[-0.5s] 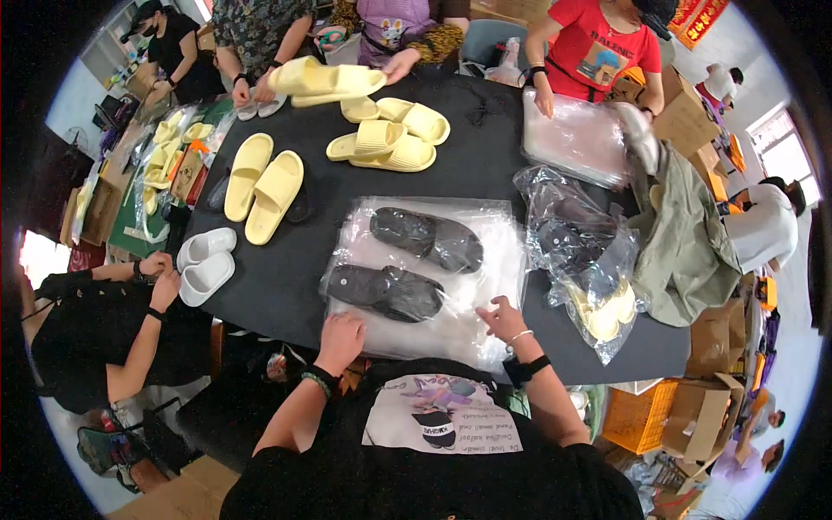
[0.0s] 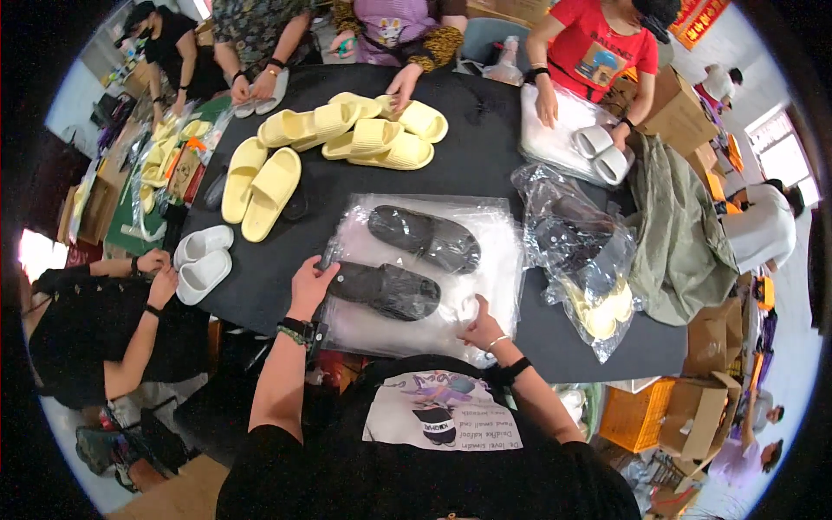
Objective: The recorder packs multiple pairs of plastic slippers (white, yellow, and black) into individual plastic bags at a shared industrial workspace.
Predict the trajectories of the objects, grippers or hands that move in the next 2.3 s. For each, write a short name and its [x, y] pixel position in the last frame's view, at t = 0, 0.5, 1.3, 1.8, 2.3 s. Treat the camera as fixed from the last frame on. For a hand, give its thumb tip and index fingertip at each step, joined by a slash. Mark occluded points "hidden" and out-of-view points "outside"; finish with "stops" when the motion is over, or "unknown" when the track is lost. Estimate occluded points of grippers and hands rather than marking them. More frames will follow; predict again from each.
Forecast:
black slipper: [383, 290] [383, 290] [383, 290] [400, 299] [405, 298]
left hand: [336, 267]/[317, 259] [334, 262]/[327, 264] [351, 236]/[352, 241] [348, 283]/[352, 276] [385, 285]/[398, 260]
right hand: [459, 335]/[478, 296] [477, 320]/[493, 295] [482, 301]/[490, 242] [485, 323]/[494, 256] [483, 325]/[491, 258]

